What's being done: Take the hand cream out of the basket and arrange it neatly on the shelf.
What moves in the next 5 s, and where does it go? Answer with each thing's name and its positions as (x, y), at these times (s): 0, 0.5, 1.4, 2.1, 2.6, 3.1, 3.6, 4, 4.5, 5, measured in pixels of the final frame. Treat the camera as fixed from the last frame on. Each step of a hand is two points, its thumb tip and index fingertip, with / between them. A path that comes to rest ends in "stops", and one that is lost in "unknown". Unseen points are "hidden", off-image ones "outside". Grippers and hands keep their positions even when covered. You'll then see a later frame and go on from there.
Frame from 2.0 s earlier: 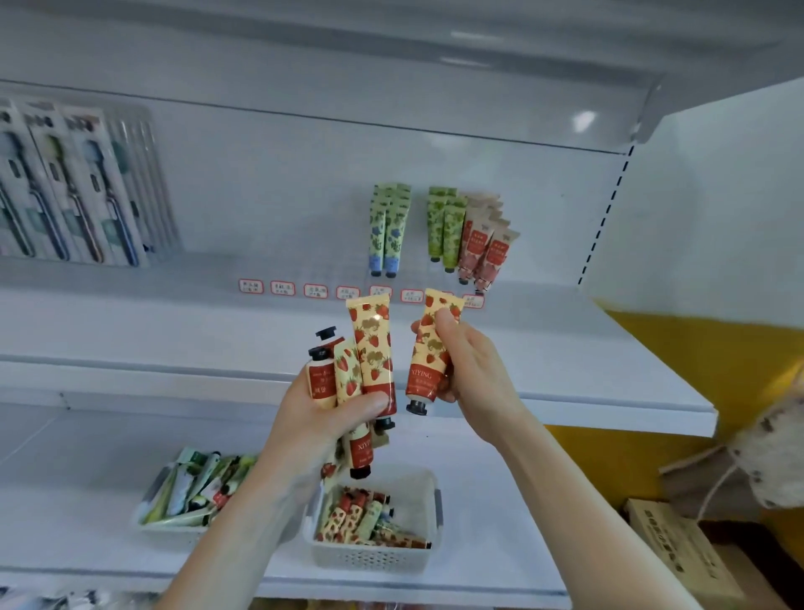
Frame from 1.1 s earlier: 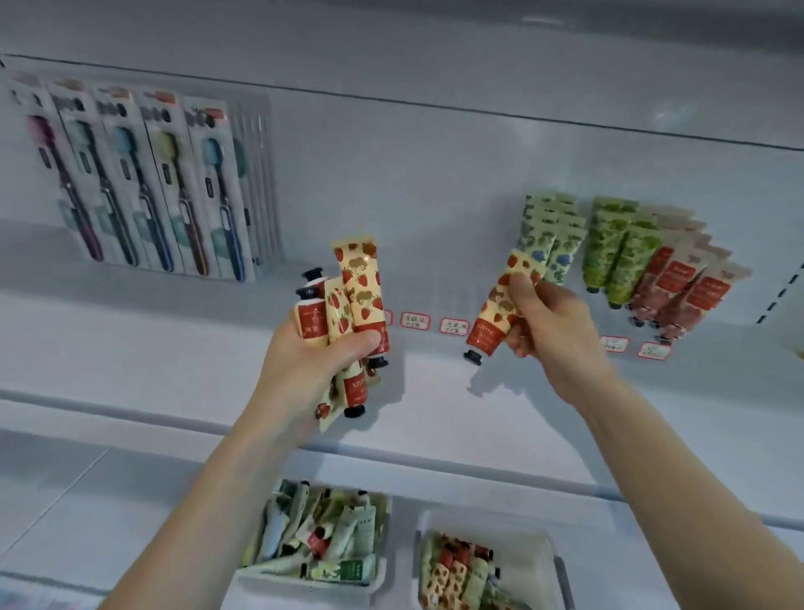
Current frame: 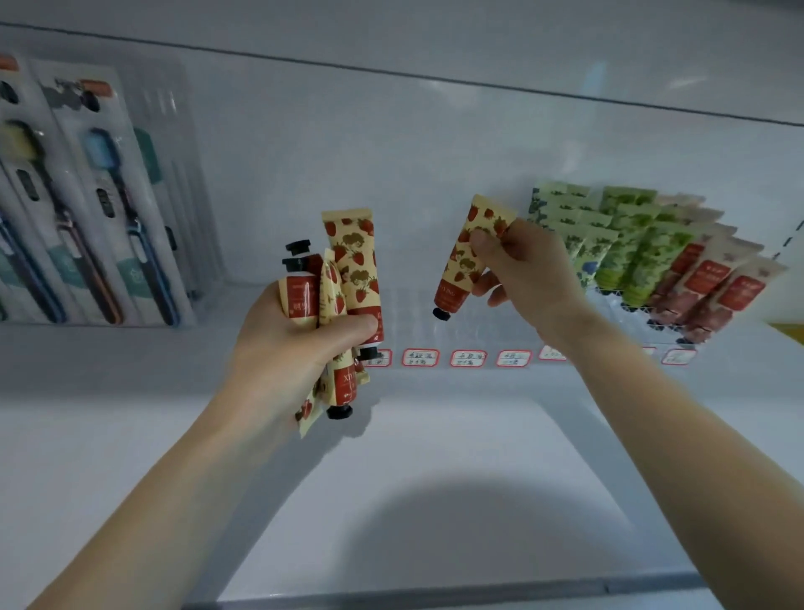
strawberry-print hand cream tube: (471, 255) (549, 258) (547, 228) (521, 202) (528, 206) (526, 203) (526, 210) (519, 223) stops
strawberry-print hand cream tube: (357, 279) (430, 281) (420, 266) (423, 250) (407, 237) (402, 236) (397, 239) (397, 241) (403, 246) (419, 247)
strawberry-print hand cream tube: (335, 331) (409, 332) (399, 317) (406, 307) (391, 295) (386, 292) (383, 291) (383, 294) (387, 296) (399, 299)
strawberry-print hand cream tube: (301, 325) (380, 322) (368, 304) (376, 291) (360, 279) (356, 278) (351, 278) (352, 280) (357, 284) (371, 285)
left hand: (380, 320)/(369, 302) (446, 321)/(434, 305) (430, 303)/(424, 287) (438, 287)/(429, 268) (422, 276)/(413, 259) (417, 274)/(407, 256) (414, 272)/(402, 254) (412, 276)/(403, 256) (417, 281)/(408, 263) (433, 282)/(422, 261)
right hand: (478, 233)/(479, 255) (538, 235)/(555, 248) (543, 208)/(550, 202) (527, 175)/(522, 184) (539, 179)/(529, 189) (536, 176)/(529, 187) (531, 181)/(525, 190) (527, 189)/(520, 186) (525, 196)/(521, 191) (527, 193)/(518, 177)

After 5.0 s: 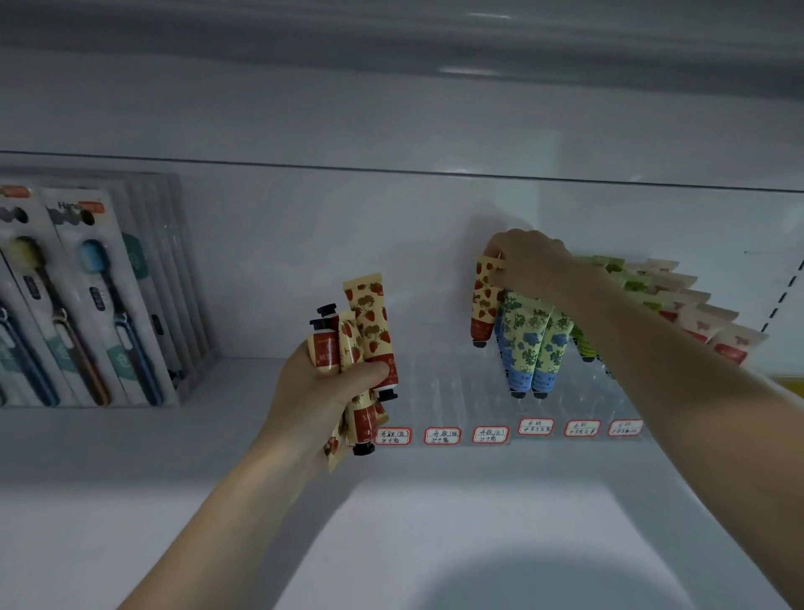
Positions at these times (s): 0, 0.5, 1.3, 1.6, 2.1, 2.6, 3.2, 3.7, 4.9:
strawberry-print hand cream tube: (373, 332) (438, 322) (465, 284) (465, 286) (463, 299) stops
strawberry-print hand cream tube: hidden hidden hidden hidden hidden (416, 396) (447, 371) (422, 316) (495, 277)
strawberry-print hand cream tube: (356, 382) (408, 374) (377, 380) (379, 380) (378, 382) (392, 388) (420, 384) (358, 359) (392, 369)
strawberry-print hand cream tube: (328, 370) (378, 364) (345, 372) (347, 371) (345, 373) (361, 378) (387, 397) (334, 379) (356, 381)
left hand: (389, 365)/(380, 344) (449, 361)/(441, 331) (405, 364)/(398, 360) (407, 364)/(399, 352) (402, 366)/(397, 354) (419, 374)/(414, 364) (440, 367)/(444, 353) (381, 333)/(368, 322) (398, 337)/(387, 324)
right hand: (493, 267)/(486, 250) (433, 263)/(427, 273) (469, 248)/(467, 250) (468, 252)/(466, 250) (463, 260)/(464, 258) (463, 265)/(470, 264) (423, 291)/(426, 321) (471, 306)/(455, 303) (496, 267)/(514, 271)

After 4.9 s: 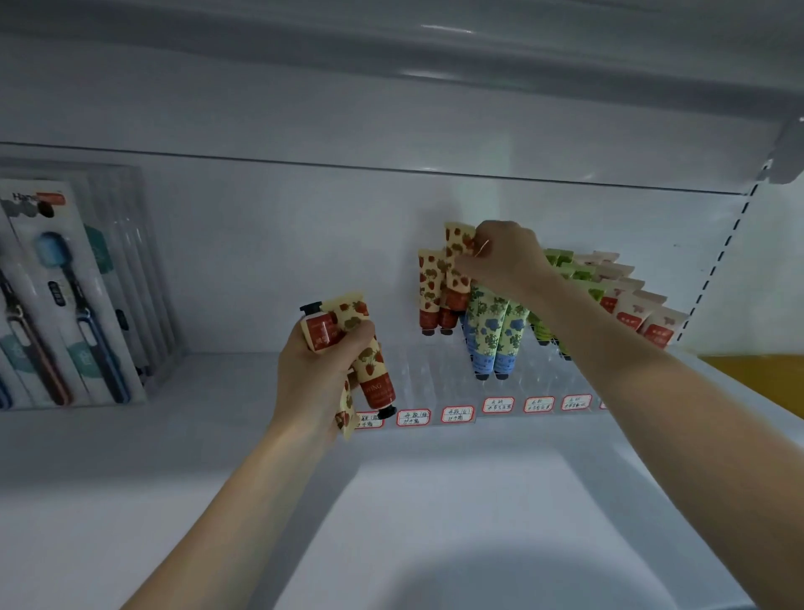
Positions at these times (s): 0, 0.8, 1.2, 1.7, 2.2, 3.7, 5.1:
strawberry-print hand cream tube: (459, 268) (453, 299) (453, 299) (454, 304) (454, 306) (456, 316) (456, 316)
strawberry-print hand cream tube: (366, 355) (364, 355) (378, 360) (387, 348) (400, 346) (435, 304) (431, 308)
strawberry-print hand cream tube: (332, 367) (327, 373) (334, 372) (337, 361) (352, 358) (360, 379) (403, 314)
left hand: (371, 324)/(359, 313) (365, 328)/(359, 317) (373, 326)/(369, 317) (380, 312)/(376, 304) (396, 312)/(385, 300) (355, 316)/(377, 345) (373, 336)/(359, 326)
right hand: (459, 258)/(476, 262) (466, 262)/(465, 260) (474, 252)/(469, 264) (474, 253)/(470, 266) (469, 257)/(477, 271) (450, 267)/(451, 283) (448, 260)/(454, 276)

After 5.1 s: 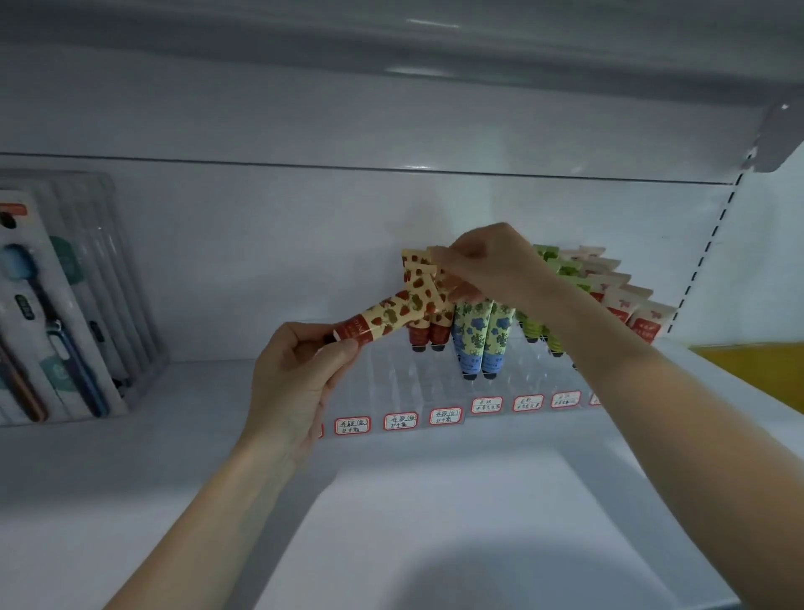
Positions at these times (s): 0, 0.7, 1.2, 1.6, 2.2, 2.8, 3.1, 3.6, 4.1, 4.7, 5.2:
strawberry-print hand cream tube: (387, 316) (452, 313) (447, 319) (442, 321) (446, 316) (448, 331) stops
left hand: (354, 340)/(338, 331) (466, 518)/(448, 467) (468, 520)/(449, 466) (481, 512)/(460, 462) (481, 506)/(450, 474) outside outside outside outside outside outside
right hand: (430, 260)/(437, 276) (467, 268)/(464, 279) (458, 271)/(468, 284) (450, 276)/(457, 282) (452, 258)/(457, 259) (540, 451)/(527, 439) outside outside outside outside outside

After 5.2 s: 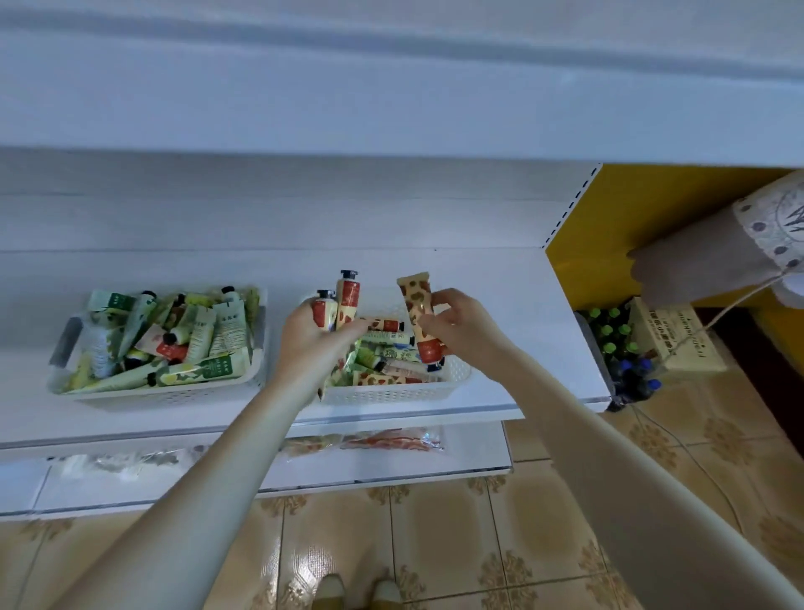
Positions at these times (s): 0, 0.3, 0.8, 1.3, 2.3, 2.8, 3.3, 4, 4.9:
strawberry-print hand cream tube: (422, 319) (400, 382) hidden outside outside outside hidden hidden hidden
strawberry-print hand cream tube: (345, 317) (297, 342) hidden hidden outside outside outside outside outside
strawberry-print hand cream tube: (323, 327) (254, 368) hidden outside outside outside outside outside outside
left hand: (366, 325)/(354, 323) (335, 349)/(305, 332) unknown
right hand: (420, 318)/(417, 304) (401, 376)/(380, 349) (192, 191)/(214, 145) unknown

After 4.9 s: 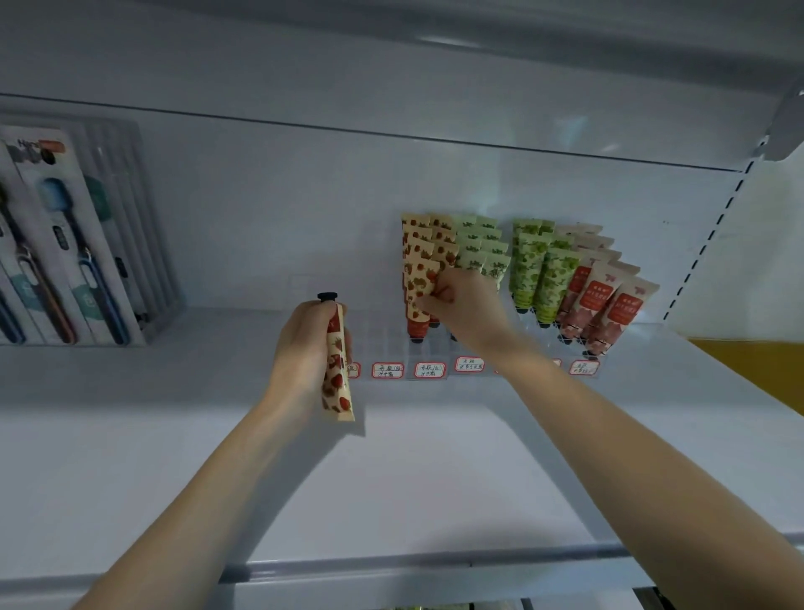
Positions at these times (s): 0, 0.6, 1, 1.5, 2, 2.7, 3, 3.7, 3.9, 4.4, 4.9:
strawberry-print hand cream tube: (335, 358) (372, 350) (403, 308) (467, 292) (445, 297) (440, 297) (442, 304) (442, 304) hidden hidden hidden
left hand: (329, 306)/(345, 313) (367, 301)/(357, 306) (379, 289)/(361, 288) (457, 437)/(421, 420) (448, 443)/(424, 418) (454, 437)/(420, 423) (457, 436)/(425, 441) outside outside outside outside
right hand: (427, 298)/(445, 306) (427, 301)/(444, 319) (437, 320)/(440, 322) (491, 259)/(489, 279) (462, 259)/(461, 266) (453, 251)/(463, 243) (456, 292)/(449, 295) outside outside outside outside

